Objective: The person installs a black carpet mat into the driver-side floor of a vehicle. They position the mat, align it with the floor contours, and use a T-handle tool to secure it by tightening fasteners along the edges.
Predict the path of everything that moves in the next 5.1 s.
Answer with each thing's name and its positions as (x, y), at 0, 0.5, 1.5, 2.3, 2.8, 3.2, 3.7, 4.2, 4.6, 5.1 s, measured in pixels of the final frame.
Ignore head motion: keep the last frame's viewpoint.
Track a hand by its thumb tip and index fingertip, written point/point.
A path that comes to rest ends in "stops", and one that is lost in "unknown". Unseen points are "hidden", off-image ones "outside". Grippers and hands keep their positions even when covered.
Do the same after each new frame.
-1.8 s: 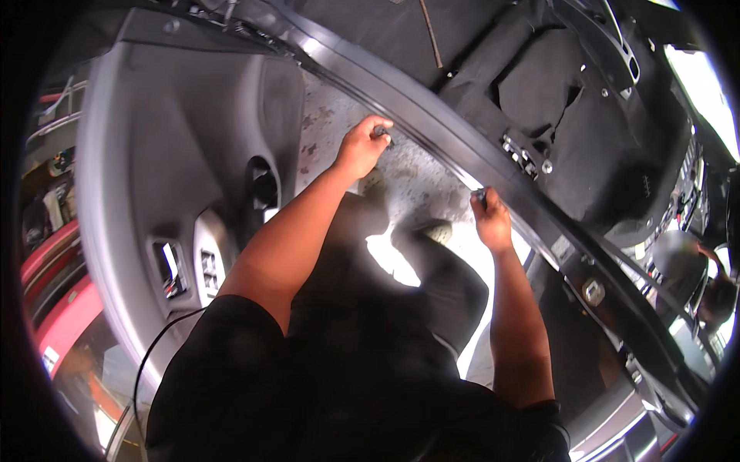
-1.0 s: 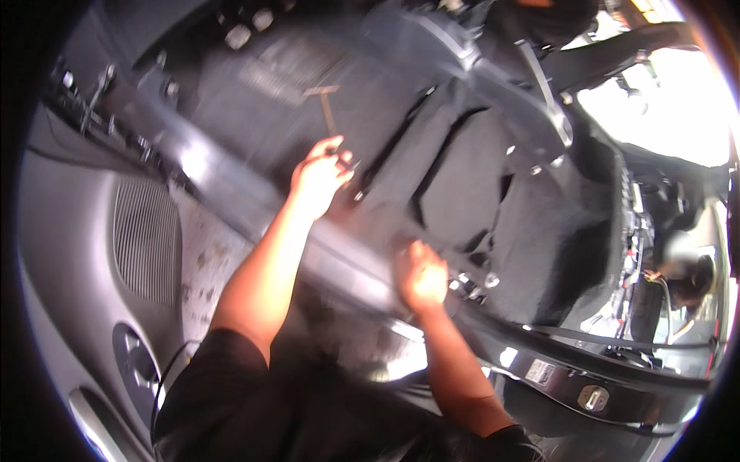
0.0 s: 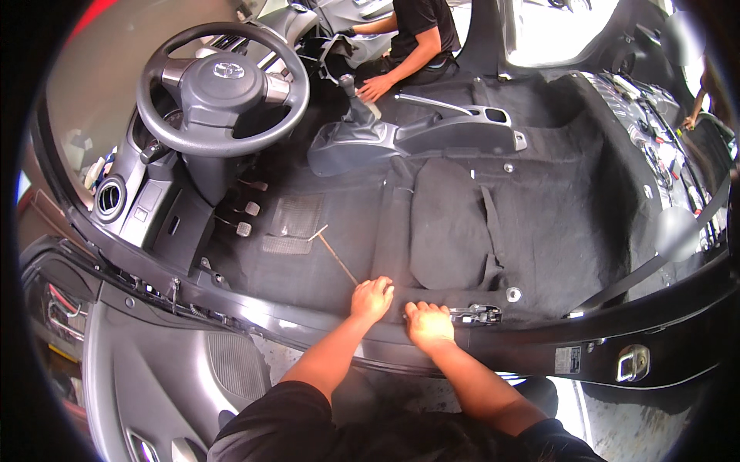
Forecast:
small utility knife: hidden hidden (399, 270) (377, 262) (368, 262) (365, 265) (365, 260) (365, 255) (364, 267) (367, 267)
small dark lighter with metal tip: (406, 315) (407, 318) (435, 306) (432, 309) (428, 305) (426, 307) (430, 307) (430, 307) (434, 306) (439, 306)
left hand: (391, 288)/(387, 282) (392, 289)/(388, 284) (404, 279)/(397, 270) (377, 264)/(378, 261) (368, 262)/(367, 256) (366, 267)/(362, 263) (368, 259)/(367, 256) (362, 258)/(356, 251) (361, 268)/(358, 263) (364, 265)/(359, 261)
right hand: (411, 317)/(413, 315) (410, 319)/(415, 313) (432, 310)/(437, 301) (428, 311)/(434, 301) (425, 311)/(433, 303) (422, 311)/(431, 302) (425, 313)/(434, 303) (425, 312)/(435, 304) (429, 311)/(437, 301) (433, 310)/(441, 300)

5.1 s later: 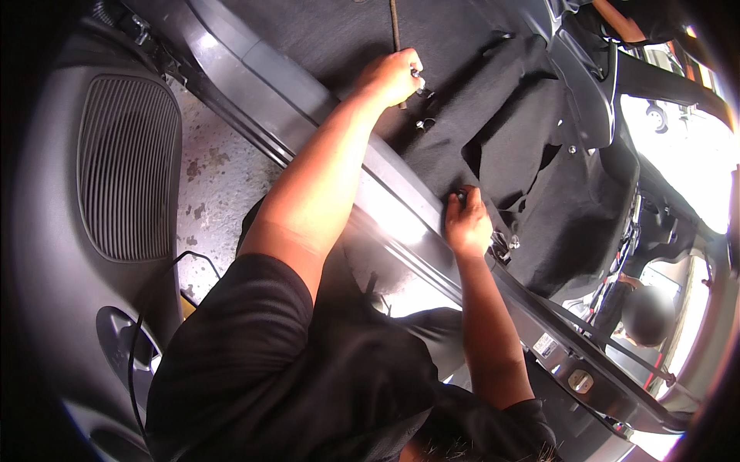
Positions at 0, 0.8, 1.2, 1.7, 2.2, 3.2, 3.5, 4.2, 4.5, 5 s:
small utility knife: (419, 83) (425, 74) (417, 95) (418, 103) (426, 108) (421, 95) (426, 103) stops
left hand: (419, 80)/(412, 68) (422, 72)/(426, 65) (409, 92)/(417, 84) (409, 99)/(412, 94) (414, 101)/(424, 104) (408, 86)/(417, 88) (419, 99)/(426, 100) (416, 104)/(422, 104) (422, 103)/(425, 102) (417, 101)/(419, 102)

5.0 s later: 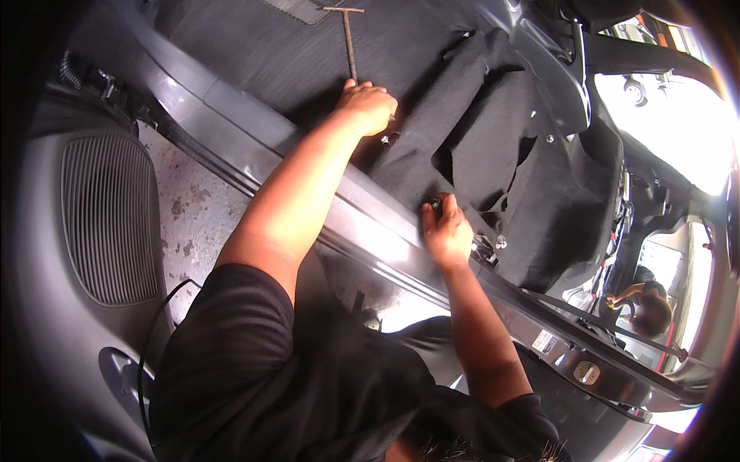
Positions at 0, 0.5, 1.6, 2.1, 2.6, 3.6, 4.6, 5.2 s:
small utility knife: (392, 117) hidden (379, 111) (383, 110) (387, 114) (381, 126) hidden (362, 113)
small dark lighter with metal tip: (436, 206) (433, 32) (438, 175) (537, 179) (448, 162) (436, 151) (441, 146) (438, 143)
left hand: (383, 116)/(386, 116) (384, 119)/(387, 116) (369, 108)/(374, 102) (374, 109)/(376, 103) (372, 108)/(381, 108) (380, 127)/(381, 121) (384, 116)/(391, 115) (357, 120)/(354, 112)
right hand: (430, 208)/(441, 203) (426, 36)/(442, 35) (426, 179)/(434, 169) (525, 169)/(538, 165) (438, 161)/(446, 156) (432, 154)/(440, 154) (437, 149)/(445, 148) (434, 145)/(440, 145)

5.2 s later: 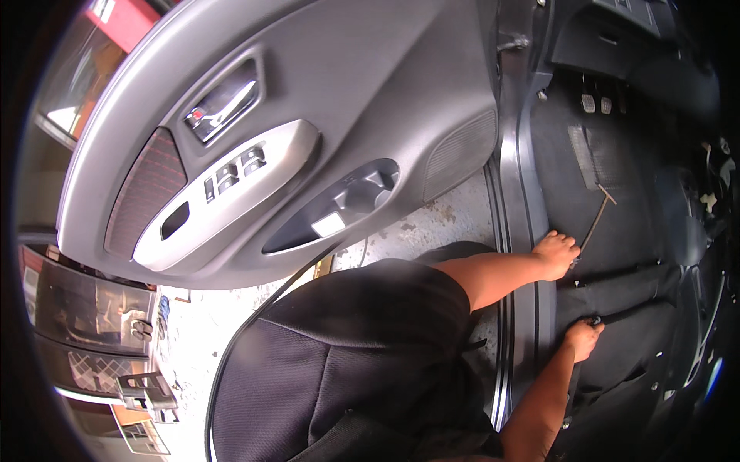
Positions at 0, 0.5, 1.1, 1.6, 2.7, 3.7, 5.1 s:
small utility knife: (575, 262) (573, 265) (445, 59) (503, 77) (547, 96) hidden hidden
left hand: (569, 263)/(571, 257) (566, 262)/(568, 256) (465, 51)/(459, 60) (508, 84)/(504, 82) (540, 90)/(551, 103) (585, 274)/(590, 272) (593, 265)/(600, 270)
right hand: (591, 320)/(594, 326) (589, 321)/(591, 328) (583, 318)/(585, 325) (587, 319)/(586, 326) (586, 319)/(585, 327) (585, 320)/(585, 328) (593, 321)/(595, 286)

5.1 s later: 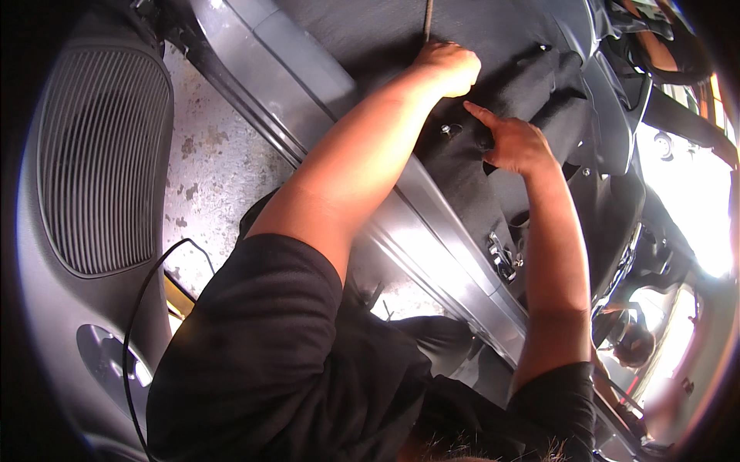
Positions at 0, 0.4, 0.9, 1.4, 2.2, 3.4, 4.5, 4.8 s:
small utility knife: hidden hidden hidden hidden (432, 99) (447, 109) (446, 107) (445, 103)
small dark lighter with metal tip: hidden (494, 140) (500, 160) (489, 193) (485, 174) (505, 187) (502, 183) (501, 182)
left hand: (453, 80)/(465, 81) (450, 90)/(459, 91) (450, 104)/(452, 109) (439, 104)/(445, 98) (427, 103)/(434, 100) (445, 104)/(450, 109) stops
right hand: (491, 157)/(470, 109) (490, 157)/(478, 110) (485, 164)/(505, 124) (481, 185)/(492, 180) (478, 172)/(485, 170) (490, 178)/(497, 177) stops

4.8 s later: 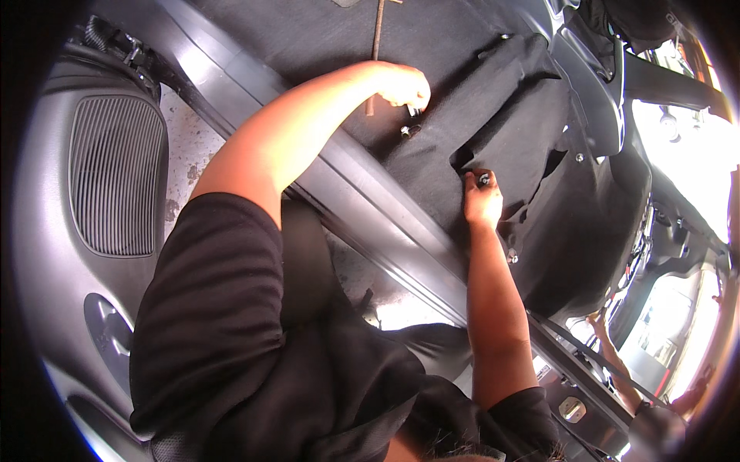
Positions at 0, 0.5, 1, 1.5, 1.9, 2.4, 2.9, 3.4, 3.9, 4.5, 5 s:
small utility knife: (413, 110) (423, 97) (419, 102) (427, 118) (429, 110) (431, 100) (432, 102) (434, 105) (435, 107) (422, 112) (427, 118)
small dark lighter with metal tip: (483, 180) (492, 191) (456, 143) (458, 148) (449, 137) (449, 135) (456, 158) (455, 145) (452, 156) (449, 160) (455, 164)
left hand: (413, 108)/(416, 112) (410, 92)/(419, 92) (410, 99)/(422, 99) (415, 114)/(425, 110) (424, 74)/(429, 72) (417, 102)/(427, 97) (411, 119)/(422, 114) (424, 111)/(431, 107) (426, 110)/(433, 105) (423, 87)/(434, 85) (411, 114)/(420, 113)
right hand: (468, 173)/(475, 174) (477, 180)/(484, 169) (461, 149)/(439, 115) (461, 158)/(441, 118) (460, 153)/(431, 121) (452, 158)/(429, 121) (449, 162)/(438, 130) (459, 155)/(438, 111) (465, 151)/(438, 120) (459, 161)/(441, 131) (459, 167)/(442, 135)

